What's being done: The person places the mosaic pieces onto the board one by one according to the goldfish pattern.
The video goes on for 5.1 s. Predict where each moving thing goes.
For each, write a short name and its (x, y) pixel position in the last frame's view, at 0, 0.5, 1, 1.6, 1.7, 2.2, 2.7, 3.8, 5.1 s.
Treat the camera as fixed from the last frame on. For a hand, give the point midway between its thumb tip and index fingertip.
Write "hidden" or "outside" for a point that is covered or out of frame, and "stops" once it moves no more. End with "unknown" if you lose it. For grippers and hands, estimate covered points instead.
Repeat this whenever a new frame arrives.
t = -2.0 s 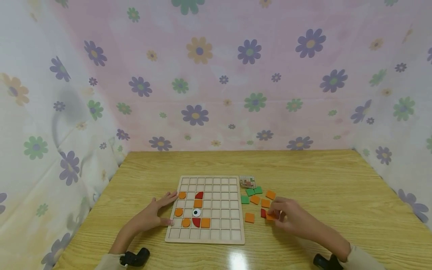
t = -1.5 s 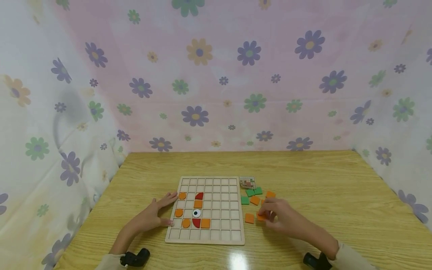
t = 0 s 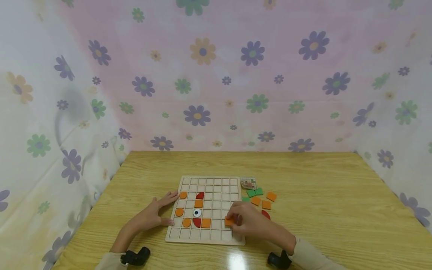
orange square tile: (229, 222) (220, 223) (216, 224) stops
orange square tile: (250, 218) (250, 218) (250, 218) (250, 218) (250, 218) (250, 218) (250, 218) (251, 219) (237, 212)
right hand: (233, 225) (224, 226) (219, 227) (224, 225) (226, 225) (238, 222) (248, 221) (254, 223) (240, 215)

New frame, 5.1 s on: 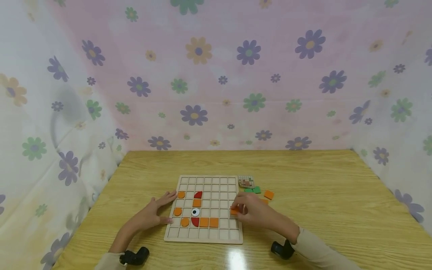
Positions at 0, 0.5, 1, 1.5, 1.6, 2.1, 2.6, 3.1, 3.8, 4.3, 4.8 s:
orange square tile: (235, 211) (226, 213) (216, 214) (208, 213) (207, 212) stops
right hand: (238, 214) (230, 215) (220, 216) (212, 214) (210, 214) (207, 215) (209, 215) (222, 211) (249, 205) (264, 206) (268, 207)

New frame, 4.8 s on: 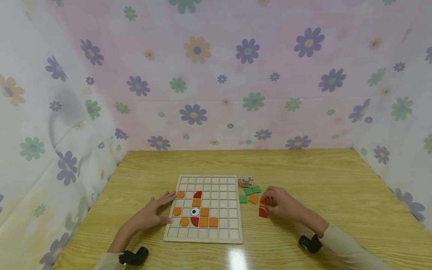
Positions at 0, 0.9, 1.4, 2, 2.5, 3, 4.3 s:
orange square tile: (264, 203) (259, 201) (249, 202) (234, 205) (225, 208) (217, 211) (214, 212)
right hand: (268, 206) (263, 204) (254, 205) (238, 208) (228, 212) (220, 214) (219, 213)

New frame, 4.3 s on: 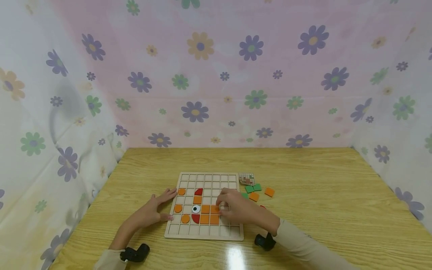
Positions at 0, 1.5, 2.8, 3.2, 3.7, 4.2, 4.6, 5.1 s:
orange square tile: (269, 192) (269, 192) (270, 192) (267, 192) (263, 192) (254, 192) (244, 192) (233, 193)
right hand: (221, 211) (265, 200) (273, 195) (270, 194) (266, 195) (257, 194) (247, 194) (235, 196)

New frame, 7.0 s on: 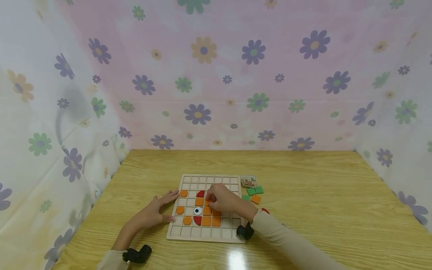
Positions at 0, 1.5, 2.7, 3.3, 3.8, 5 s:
orange square tile: (256, 200) hidden (256, 199) (256, 199) (256, 199) (236, 200)
right hand: (210, 204) (241, 203) (259, 203) (260, 202) (260, 202) (238, 202)

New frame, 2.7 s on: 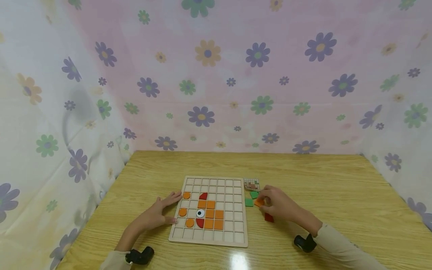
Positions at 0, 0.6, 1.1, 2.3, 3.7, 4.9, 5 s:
orange square tile: (259, 202) (259, 203) (259, 202) (239, 203) (220, 205) stops
right hand: (262, 207) (263, 205) (263, 205) (241, 205) (224, 207) (234, 204) (238, 205)

